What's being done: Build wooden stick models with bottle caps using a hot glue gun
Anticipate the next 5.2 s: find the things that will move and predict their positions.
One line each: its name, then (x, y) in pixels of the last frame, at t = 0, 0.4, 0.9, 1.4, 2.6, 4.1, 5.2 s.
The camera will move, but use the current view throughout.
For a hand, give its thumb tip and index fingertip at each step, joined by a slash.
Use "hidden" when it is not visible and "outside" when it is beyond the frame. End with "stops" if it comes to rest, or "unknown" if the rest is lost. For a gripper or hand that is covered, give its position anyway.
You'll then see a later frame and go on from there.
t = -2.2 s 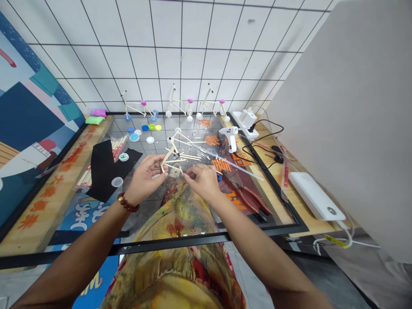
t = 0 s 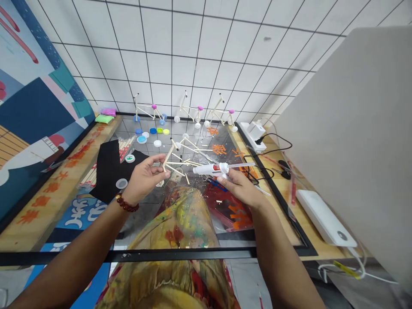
white hot glue gun: (214, 171) (211, 172) (209, 172) (208, 172) (208, 172) (245, 155) (238, 161)
right hand: (216, 178)/(211, 174) (214, 179)/(209, 173) (213, 178)/(209, 176) (212, 178)/(211, 177) (213, 178)/(209, 176) (243, 164)/(243, 162) (189, 183)/(191, 184)

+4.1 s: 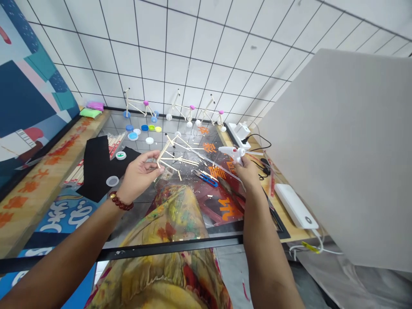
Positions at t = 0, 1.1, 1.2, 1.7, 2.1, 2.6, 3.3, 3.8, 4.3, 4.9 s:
left hand: (168, 170)/(161, 153) (166, 168)/(162, 154) (166, 169)/(162, 155) (166, 169)/(162, 154) (165, 168)/(161, 154) (167, 169)/(162, 154) (169, 173)/(165, 156) (172, 174)/(168, 158) stops
right hand: (231, 161)/(232, 159) (182, 179)/(184, 181) (183, 179)/(184, 182) (187, 177)/(187, 180) (186, 178)/(185, 181) (186, 177)/(185, 180) (190, 177)/(189, 180) (189, 176)/(189, 180) (187, 178)/(187, 182) (186, 177)/(186, 181)

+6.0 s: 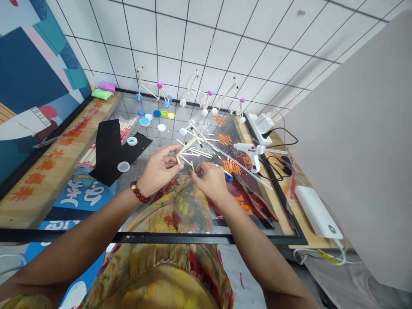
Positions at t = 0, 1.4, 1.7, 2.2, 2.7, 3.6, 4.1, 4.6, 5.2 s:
white hot glue gun: (251, 152) (251, 152) (251, 152) (251, 152) (251, 152) (251, 152) (251, 152) (253, 147) (218, 158)
wooden stick frame: (186, 150) (187, 148) (186, 147) (183, 144) (175, 138) stops
left hand: (186, 166)/(183, 149) (186, 167)/(181, 145) (185, 164)/(180, 143) (183, 162)/(177, 141) (176, 155)/(168, 135) (176, 156)/(169, 139) (177, 157)/(170, 139) (176, 157)/(169, 139) (175, 155)/(168, 137)
right hand: (192, 171)/(196, 173) (198, 171)/(199, 174) (198, 170)/(199, 173) (253, 158)/(257, 162) unknown

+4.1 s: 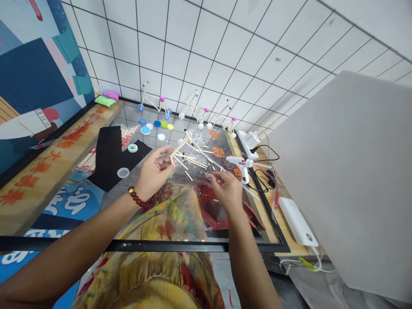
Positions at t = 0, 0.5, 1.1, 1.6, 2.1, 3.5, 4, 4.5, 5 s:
white hot glue gun: (241, 165) (245, 160) (215, 169) (212, 170) (213, 170) (214, 169) (215, 169) (218, 168) (234, 161)
wooden stick frame: (180, 151) (180, 151) (178, 151) (178, 152) (180, 153) (185, 159) stops
left hand: (179, 166)/(173, 149) (179, 165)/(173, 149) (177, 163)/(171, 147) (178, 164)/(173, 148) (180, 166)/(175, 150) (183, 173)/(181, 156) (184, 173)/(182, 157) stops
right hand: (212, 175)/(212, 177) (238, 162)/(240, 164) (215, 173)/(213, 171) (212, 174)/(212, 173) (213, 174)/(212, 172) (213, 173)/(213, 173) (214, 173)/(213, 173) (216, 172)/(214, 172) (232, 165)/(229, 163)

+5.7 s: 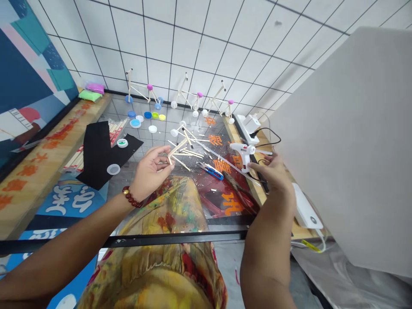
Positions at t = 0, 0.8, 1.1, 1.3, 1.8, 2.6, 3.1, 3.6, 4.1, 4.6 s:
right hand: (252, 160)/(272, 149) (190, 170)/(189, 172) stops

